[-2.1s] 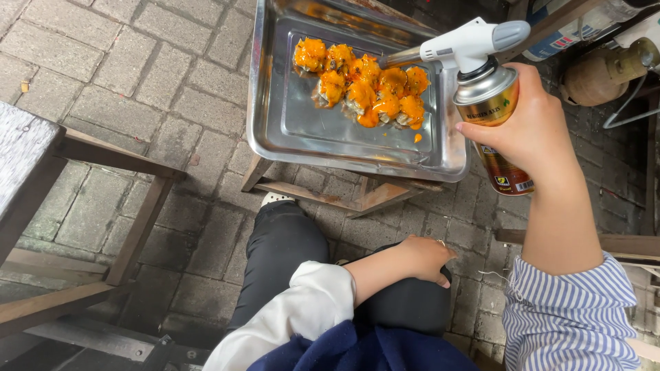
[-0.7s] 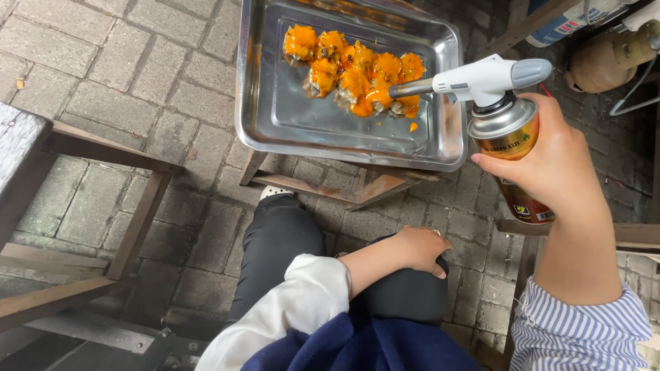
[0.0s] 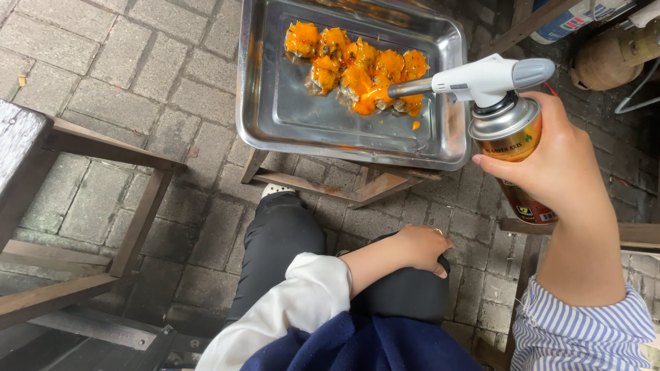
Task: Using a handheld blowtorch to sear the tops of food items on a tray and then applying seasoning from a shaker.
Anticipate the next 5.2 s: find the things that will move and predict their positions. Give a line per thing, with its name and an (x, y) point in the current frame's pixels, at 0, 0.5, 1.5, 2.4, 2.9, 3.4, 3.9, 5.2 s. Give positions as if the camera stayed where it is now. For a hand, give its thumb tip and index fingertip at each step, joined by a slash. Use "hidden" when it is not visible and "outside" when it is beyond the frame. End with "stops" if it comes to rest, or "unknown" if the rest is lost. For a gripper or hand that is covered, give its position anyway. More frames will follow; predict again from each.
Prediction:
blowtorch with gold gas canister: (509, 139) (515, 143) (507, 208) (606, 320) outside hidden hidden outside
left hand: (439, 276)/(449, 247) (438, 274)/(448, 244) (492, 298)/(470, 203) (503, 356)/(492, 255) outside/(633, 299) (533, 363)/(530, 346) (492, 313)/(485, 304) outside
right hand: (482, 164)/(523, 98) (485, 168)/(532, 104) (475, 197)/(540, 174) outside outside unknown

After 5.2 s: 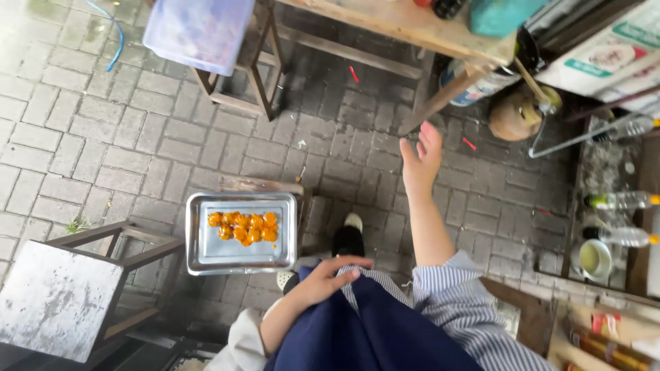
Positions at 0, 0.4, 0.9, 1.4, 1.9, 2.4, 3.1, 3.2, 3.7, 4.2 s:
seasoning shaker with green cap: hidden outside outside (240, 63) (230, 344) (210, 337) (218, 281) (224, 252) (238, 220) (252, 235)
left hand: (357, 274)/(369, 263) (337, 249)/(351, 247) (339, 242)/(351, 238) (311, 242)/(307, 221) (276, 338)/(225, 308) (237, 327)/(205, 314) (227, 299)/(203, 267) (228, 296)/(207, 268) (271, 348)/(281, 341) (239, 312)/(245, 305)
right hand: (403, 140)/(426, 123) outside outside (269, 78)/(259, 29) (251, 337)/(232, 309) (230, 323)/(221, 295) (244, 264)/(236, 259) (251, 249)/(253, 228) (260, 229)/(272, 218) (275, 224)/(274, 223)

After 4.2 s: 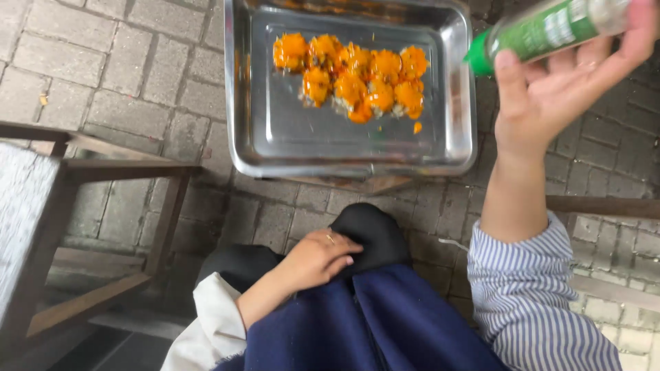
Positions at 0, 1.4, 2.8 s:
seasoning shaker with green cap: (552, 29) outside (451, 23)
left hand: (350, 263)/(358, 251) (268, 247)/(269, 234) (271, 248)/(270, 236)
right hand: (489, 57)/(588, 6) outside (432, 22)/outside

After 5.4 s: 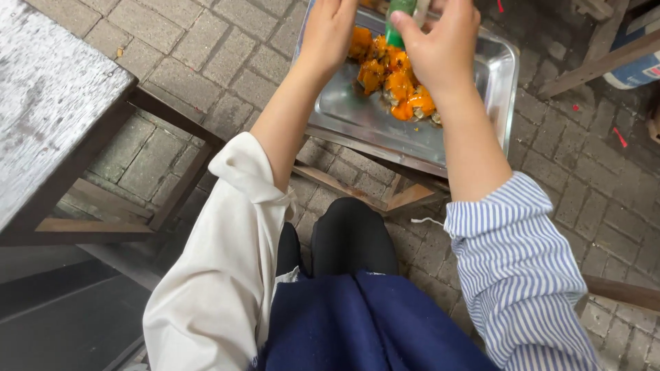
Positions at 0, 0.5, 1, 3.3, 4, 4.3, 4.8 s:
seasoning shaker with green cap: (404, 12) (395, 10) (451, 19) (485, 67) (489, 69) (487, 75) (459, 50)
left hand: outside outside outside (471, 22)/(458, 28) (400, 30)/(394, 22) (341, 28)/(334, 18) (329, 40)/(329, 21)
right hand: (397, 18)/outside outside (454, 4)/outside (518, 69)/(477, 51) (476, 91)/(474, 45) (477, 97)/(472, 59) (463, 68)/(448, 30)

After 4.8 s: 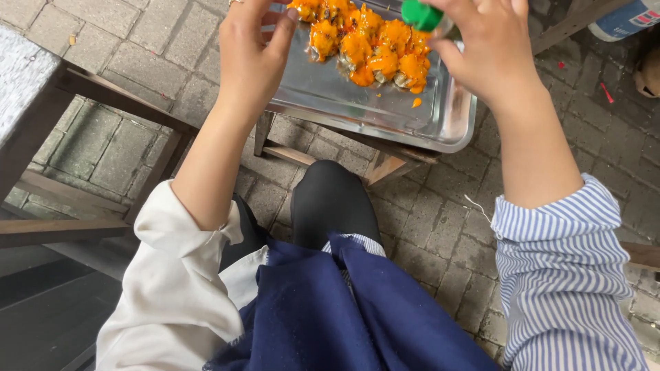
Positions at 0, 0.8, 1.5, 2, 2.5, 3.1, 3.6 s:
seasoning shaker with green cap: (438, 19) (409, 20) (444, 28) (466, 32) (450, 39) (444, 44) (426, 45)
left hand: (292, 15)/outside (280, 21)/(280, 5) (302, 39)/(299, 14) (276, 49)/(276, 26) (283, 62)/(284, 37) (283, 63)/(286, 39) (284, 65)/(287, 42)
right hand: (444, 39)/outside (410, 44)/outside unknown

